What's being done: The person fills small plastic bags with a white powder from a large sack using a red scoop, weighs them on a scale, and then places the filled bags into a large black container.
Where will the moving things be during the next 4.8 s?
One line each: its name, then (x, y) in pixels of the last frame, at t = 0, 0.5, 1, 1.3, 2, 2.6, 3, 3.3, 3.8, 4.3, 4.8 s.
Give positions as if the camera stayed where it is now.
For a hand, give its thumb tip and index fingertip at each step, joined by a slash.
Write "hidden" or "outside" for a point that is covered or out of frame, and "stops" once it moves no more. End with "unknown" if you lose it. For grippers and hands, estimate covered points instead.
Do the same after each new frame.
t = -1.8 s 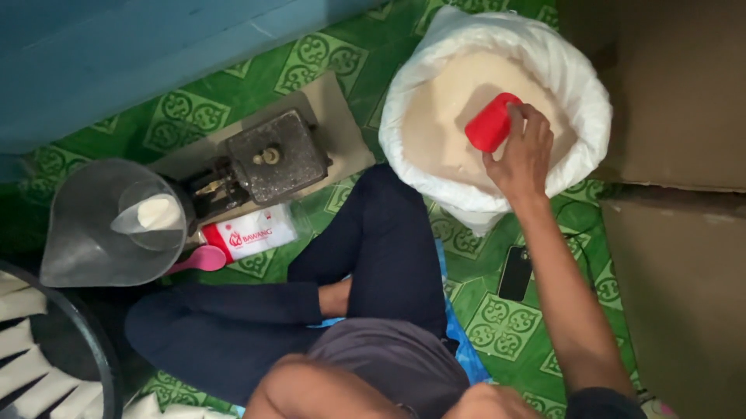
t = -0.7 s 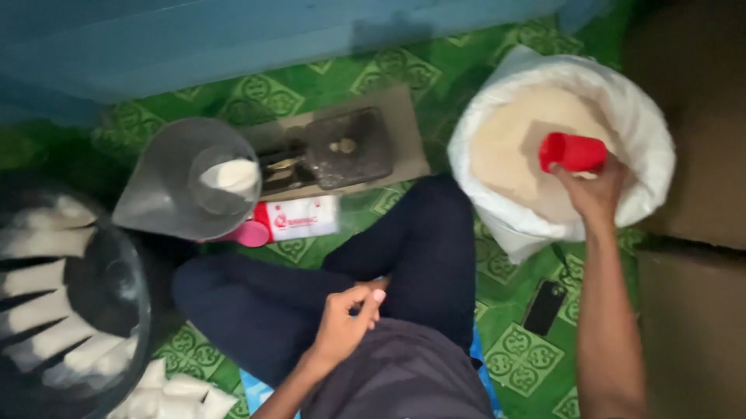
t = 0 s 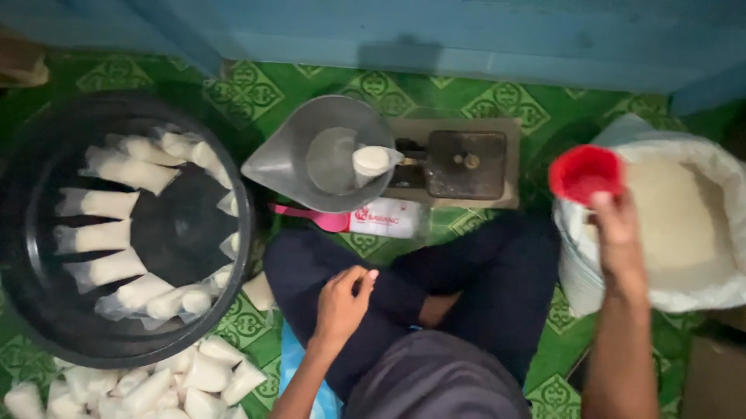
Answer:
red plastic scoop: (586, 175) (400, 133) (406, 161) (389, 129) (376, 136) (373, 142) (383, 135) (391, 135) (407, 129) (438, 134) (448, 139)
left hand: (373, 275)/(367, 288) (364, 200)/(361, 183) (400, 198)/(368, 157) (365, 185)/(367, 163) (368, 179)/(356, 168) (359, 177)/(350, 158) (364, 179)/(349, 164) (363, 181)/(345, 164) (349, 164)/(338, 147) (373, 139)/(375, 138) (388, 172)/(375, 165)
right hand: (598, 196)/(597, 183) (405, 171)/(419, 102) (415, 165)/(415, 140) (383, 165)/(403, 97) (385, 173)/(387, 106) (371, 177)/(388, 121) (377, 158)/(404, 117) (387, 151)/(414, 119) (402, 132)/(431, 114) (427, 133)/(459, 127) (443, 138)/(471, 134)

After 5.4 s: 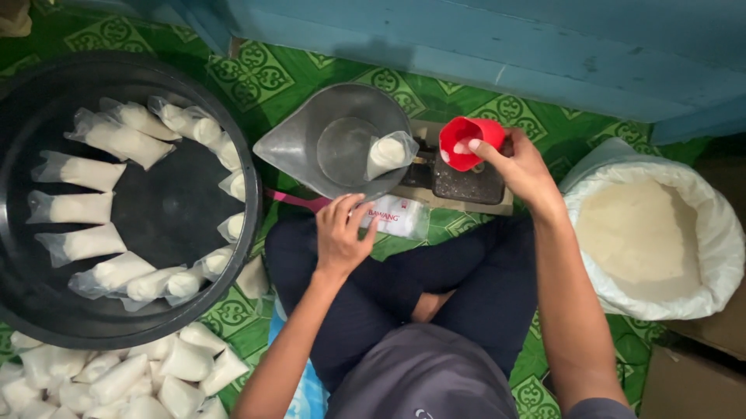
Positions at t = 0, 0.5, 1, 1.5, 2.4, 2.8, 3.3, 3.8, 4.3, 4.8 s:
red plastic scoop: (470, 142) (465, 144) (462, 144) (461, 144) (460, 145) (459, 146) (458, 147) (458, 148) (464, 151) (578, 204)
left hand: (378, 217)/(371, 205) (356, 230)/(350, 223) (355, 229)/(351, 223) (355, 229)/(352, 223) (354, 229)/(352, 223) (355, 228)/(352, 223) (355, 229)/(353, 223) (355, 228)/(353, 223) (357, 233)/(355, 226) (379, 244)/(380, 236)
right hand: (466, 143)/(488, 139) (459, 146)/(485, 142) (455, 145)/(480, 142) (453, 146)/(479, 142) (451, 147)/(474, 143) (450, 147)/(474, 144) (450, 149)/(472, 144) (448, 148)/(470, 145) (469, 149)/(484, 147) (620, 209)/(627, 207)

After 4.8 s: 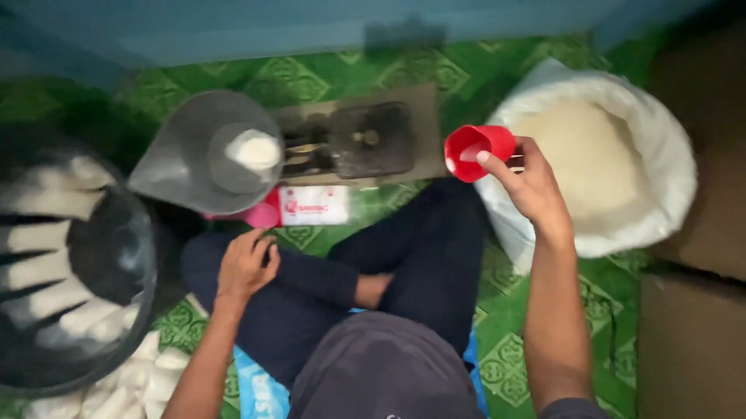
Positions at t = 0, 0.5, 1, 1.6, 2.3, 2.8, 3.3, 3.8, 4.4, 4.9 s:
red plastic scoop: (478, 151) (570, 151) (539, 152) (555, 152) stops
small plastic bag of white powder: (254, 151) (254, 151) (254, 151) (266, 154) (277, 149) (269, 149) (202, 153) (98, 248) (46, 269) (66, 232)
left hand: (274, 247)/(272, 239) (337, 251)/(337, 240) (339, 246)/(340, 235) (253, 177)/(243, 156) (245, 175)/(244, 167) (242, 176)/(236, 167) (146, 177)/(138, 176) (38, 264)/(43, 255) (15, 280)/(23, 275) (38, 234)/(41, 233)
right hand: (474, 156)/(502, 147) (569, 165)/(635, 137) (522, 142)/(586, 108) (252, 130)/(261, 99) (256, 133)/(267, 125) (268, 131)/(259, 119) (191, 138)/(204, 134) (35, 249)/(49, 253) (238, 233)/(247, 223) (397, 209)/(400, 207)

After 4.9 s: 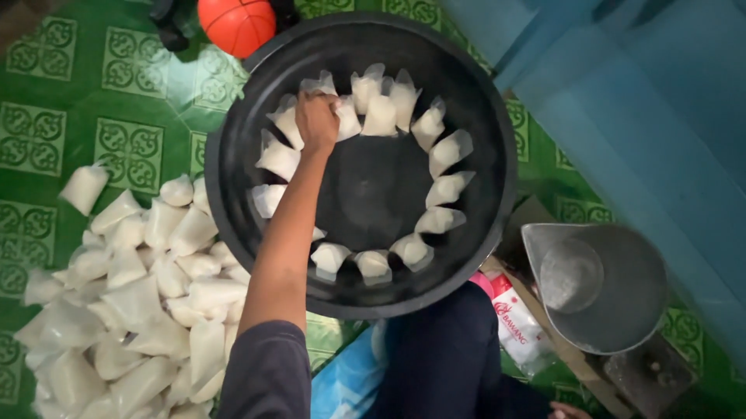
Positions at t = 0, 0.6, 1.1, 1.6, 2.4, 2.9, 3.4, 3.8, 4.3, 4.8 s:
clear plastic bag: hidden hidden hidden (526, 351) outside outside outside outside outside outside
left hand: (338, 103)/(337, 104) (371, 108)/(353, 75) outside/(538, 409) outside outside outside outside outside outside outside
right hand: (557, 392)/(555, 390) (530, 387)/(522, 385) (532, 362)/(528, 358) (524, 344)/(523, 342) outside outside outside outside outside outside

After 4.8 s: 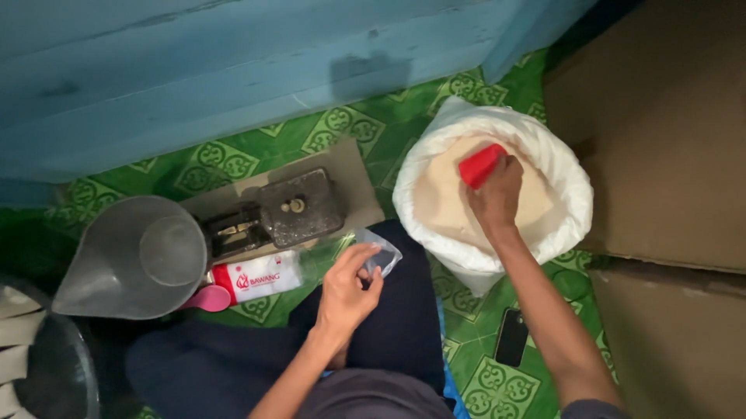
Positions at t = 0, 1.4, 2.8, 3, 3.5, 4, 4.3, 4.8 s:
red plastic scoop: (481, 165) (513, 184) (518, 166) (513, 166) (518, 164) (503, 187) (465, 193) (501, 194)
clear plastic bag: (379, 253) (472, 187) (478, 182) (477, 184) (477, 182) (457, 182) (456, 179) (462, 178)
left hand: (378, 271)/(381, 250) (479, 205)/(472, 170) (490, 203)/(489, 167) (488, 197)/(488, 172) (487, 200)/(486, 166) (459, 204)/(466, 167) (456, 202)/(462, 164) (464, 198)/(469, 162)
right hand: (482, 154)/(489, 162) (506, 187)/(545, 186) (487, 176)/(563, 165) (481, 174)/(559, 163) (489, 176)/(564, 160) (486, 201)/(523, 186) (452, 209)/(479, 191) (499, 198)/(523, 196)

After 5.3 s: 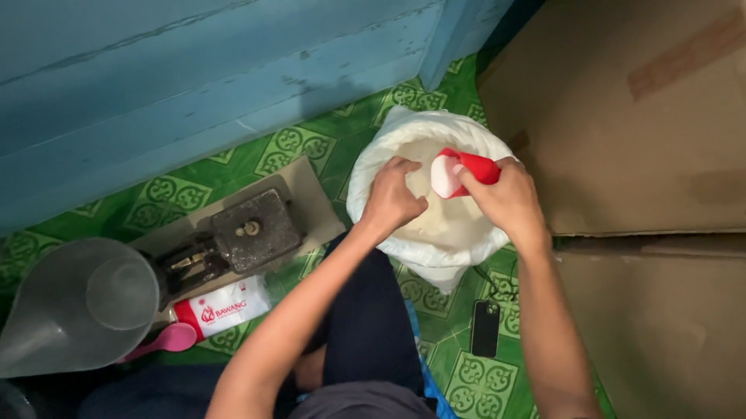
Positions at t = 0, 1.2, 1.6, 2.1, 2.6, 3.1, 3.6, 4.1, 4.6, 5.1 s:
red plastic scoop: (469, 171) (445, 167) (435, 165) (461, 200) (427, 219) (464, 193) (469, 175) (462, 168) (458, 166) (445, 166)
left hand: (423, 201)/(420, 166) (431, 201)/(426, 178) (430, 200)/(424, 177) (418, 203)/(414, 170) (418, 203)/(417, 169) (419, 200)/(418, 166) (429, 201)/(426, 167) (436, 199)/(430, 168) (435, 199)/(432, 170) (433, 202)/(431, 179)
right hand: (456, 174)/(487, 175) (420, 174)/(476, 157) (417, 178)/(465, 155) (444, 207)/(485, 198) (406, 224)/(442, 219) (453, 195)/(479, 200) (448, 177)/(495, 169) (436, 169)/(497, 159) (431, 169)/(491, 156) (425, 170)/(482, 155)

